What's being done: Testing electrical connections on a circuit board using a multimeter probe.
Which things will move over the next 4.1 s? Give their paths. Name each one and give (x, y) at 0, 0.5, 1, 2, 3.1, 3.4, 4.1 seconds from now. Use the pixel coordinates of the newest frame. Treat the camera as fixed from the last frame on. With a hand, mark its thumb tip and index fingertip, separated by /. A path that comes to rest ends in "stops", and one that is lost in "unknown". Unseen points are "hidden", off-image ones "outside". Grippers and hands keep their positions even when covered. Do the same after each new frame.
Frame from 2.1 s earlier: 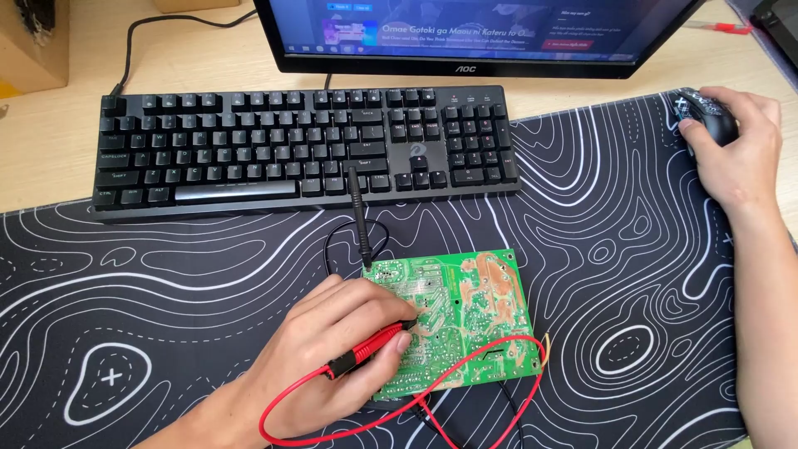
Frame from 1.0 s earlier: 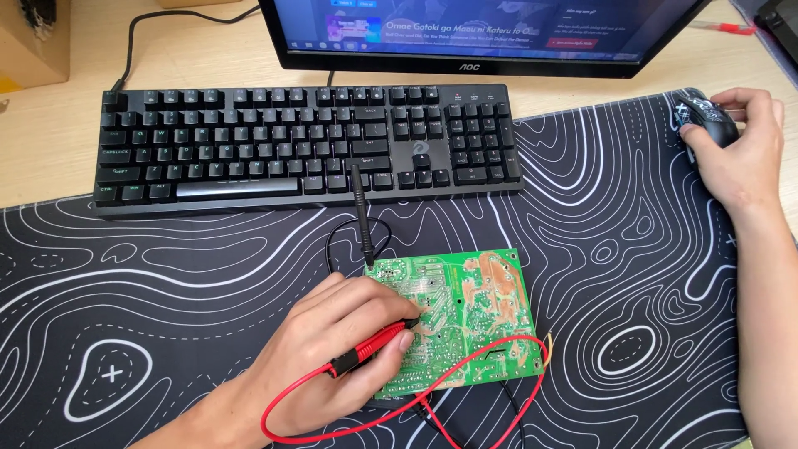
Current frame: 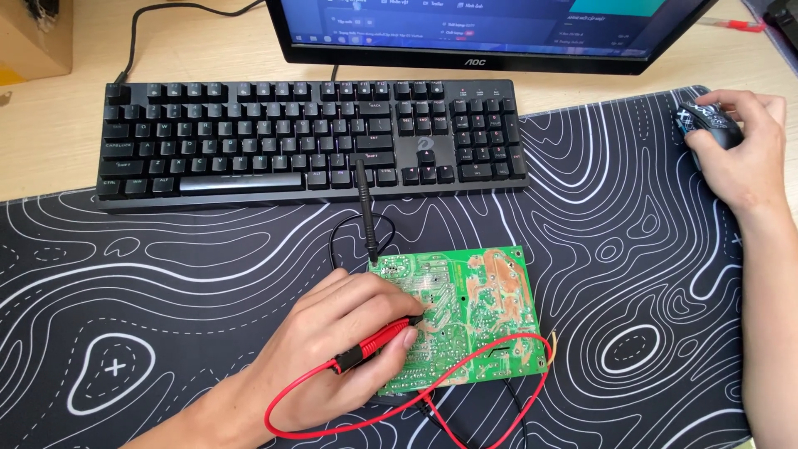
black patterned computer mouse: (708, 123) (709, 123) (707, 121) (707, 118) (717, 115) (724, 115) (725, 115)
right hand: (695, 134)/(700, 103) (697, 135)/(703, 102) (689, 127)/(696, 96) (688, 123)/(698, 92) (696, 122)/(728, 100) (704, 119)/(737, 98) (705, 120)/(734, 99)

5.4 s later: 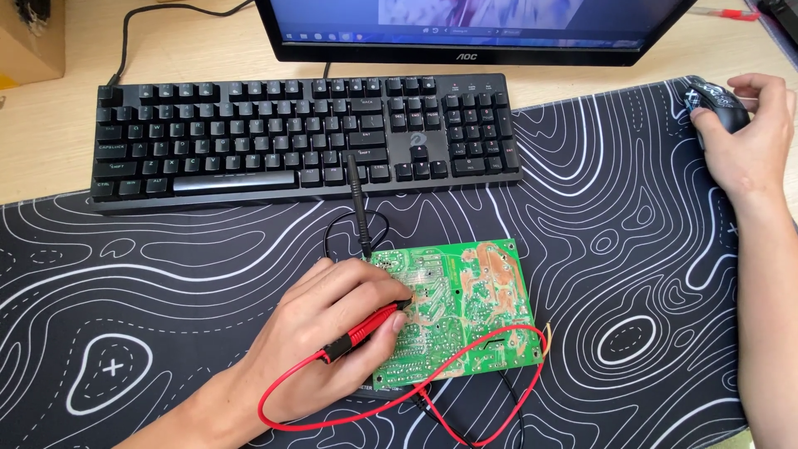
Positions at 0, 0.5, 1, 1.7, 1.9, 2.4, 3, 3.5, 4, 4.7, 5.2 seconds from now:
red multimeter probe: (365, 328) (365, 328) (368, 328) (470, 307) (528, 236) (534, 239) (527, 249) (535, 243) (537, 249) (542, 253) (542, 255)
black patterned computer mouse: (716, 105) (716, 105) (709, 121) stops
left hand: (400, 319)/(408, 301) (401, 317)/(408, 300) (402, 316)/(406, 298) (475, 326)/(450, 288) (400, 300)/(374, 280) (353, 259)/(320, 296) (366, 274)/(343, 304) (365, 273)/(340, 303) (362, 275)/(341, 305) (361, 272)/(339, 302) (364, 270)/(342, 298)
right hand: (699, 111)/(735, 86) (699, 110)/(731, 88) (725, 92)/(762, 57) (496, 353)/(484, 338) (552, 259)/(535, 242) (545, 244)/(529, 231) (544, 252)/(516, 246) (547, 244)/(524, 239) (550, 247)/(525, 240) (548, 259)/(525, 250) (546, 261)/(528, 254)

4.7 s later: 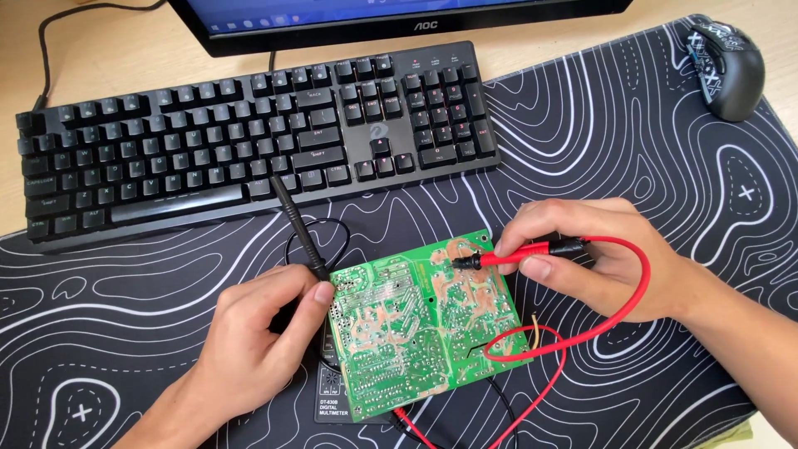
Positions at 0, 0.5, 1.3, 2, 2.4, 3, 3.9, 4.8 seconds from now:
red multimeter probe: (519, 254) (519, 256) (520, 256) (514, 259) (513, 261) (506, 264) (519, 258) (501, 277)
left hand: (324, 290)/(306, 323) (328, 287)/(308, 319) (326, 287)/(306, 319) (325, 279)/(290, 321) stops
right hand: (525, 262)/(500, 251) (523, 263)/(504, 254) (526, 262)/(509, 253) (521, 268)/(500, 256) (519, 272)/(496, 257) (512, 278)/(490, 263) (522, 273)/(500, 259) (502, 286)/(474, 275)

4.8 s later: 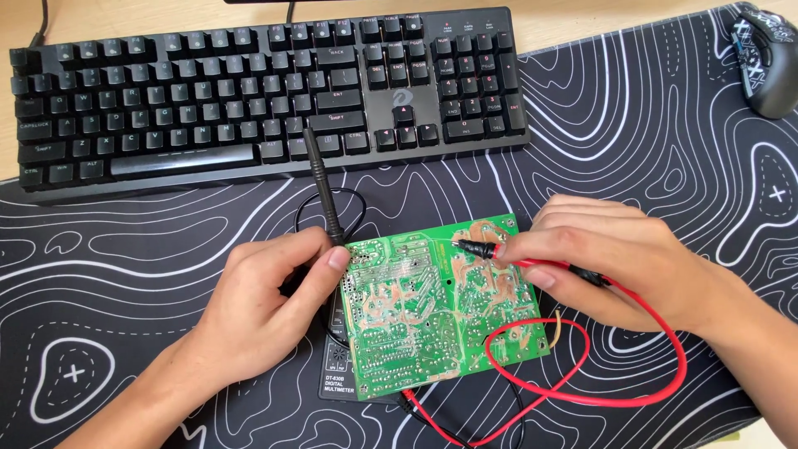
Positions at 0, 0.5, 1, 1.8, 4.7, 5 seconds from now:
red multimeter probe: (530, 261) (547, 254) (537, 263) (474, 342) (379, 341) (376, 340)
black patterned computer mouse: (766, 64) (766, 64) (766, 64) (766, 64) (763, 40) (764, 39)
black multimeter probe: (325, 192) (324, 193) (324, 192) (335, 208) stops
left hand: (341, 254)/(300, 290) (341, 254)/(298, 291) (340, 254)/(300, 291) (465, 358)/(468, 326) (415, 346)/(417, 324) (413, 342)/(414, 321)
right hand: (531, 270)/(500, 257) (539, 260)/(516, 251) (520, 280)/(505, 258) (514, 350)/(485, 317) (730, 52)/(765, 6) (730, 51)/(764, 7)

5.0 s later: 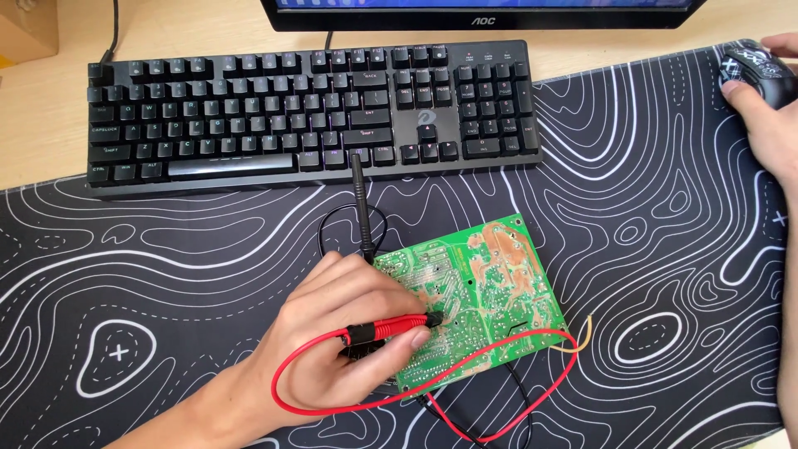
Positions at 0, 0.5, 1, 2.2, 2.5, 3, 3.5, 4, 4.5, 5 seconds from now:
red multimeter probe: (393, 328) (401, 344) (392, 330) (396, 320) (399, 332) (399, 330) (398, 330) (397, 327) (397, 326) (407, 315)
black patterned computer mouse: (757, 75) (756, 76) (757, 76) (757, 75) (758, 74) (757, 74) (758, 73) (758, 76) (757, 75) (745, 87)
left hand: (426, 332)/(428, 313) (435, 348)/(433, 328) (427, 333)/(428, 318) (425, 322)/(424, 301) (429, 333)/(433, 310) (430, 333)/(433, 311) (429, 331)/(433, 311) (428, 329)/(433, 306) (426, 327)/(434, 305) (437, 312)/(427, 301)
right hand: (731, 84)/(762, 45) (730, 84)/(757, 45) (729, 84)/(757, 48) (732, 84)/(769, 48) (730, 83)/(760, 44) (730, 84)/(762, 49) (730, 83)/(766, 50) (731, 86)/(763, 50) (730, 83)/(763, 49) (772, 48)/(733, 78)

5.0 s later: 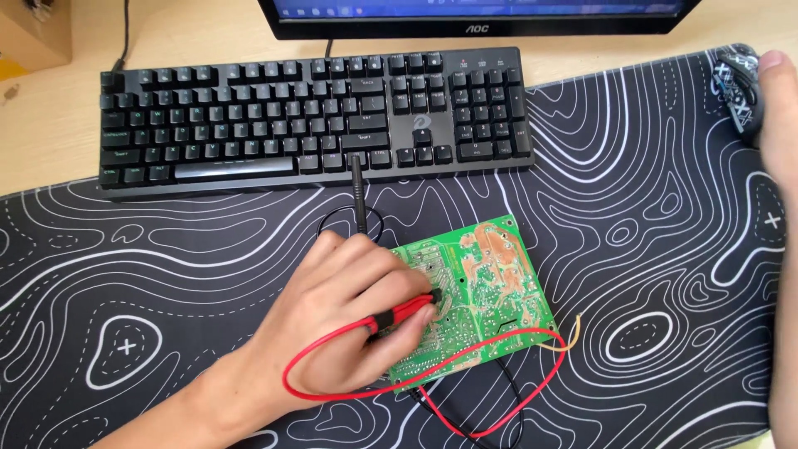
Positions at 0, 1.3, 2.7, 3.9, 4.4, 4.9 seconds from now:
red multimeter probe: (404, 311) (484, 320) (477, 310) (492, 288) (532, 269) (572, 233)
black patterned computer mouse: (741, 91) (754, 82) hidden hidden (724, 98) (724, 98)
left hand: (433, 308)/(424, 297) (485, 284)/(482, 292) (478, 282)/(474, 287) (485, 271)/(468, 283) (517, 277)/(481, 266) (450, 241)/(441, 240)
right hand: (766, 53)/(729, 82) (735, 87)/(778, 42) unknown

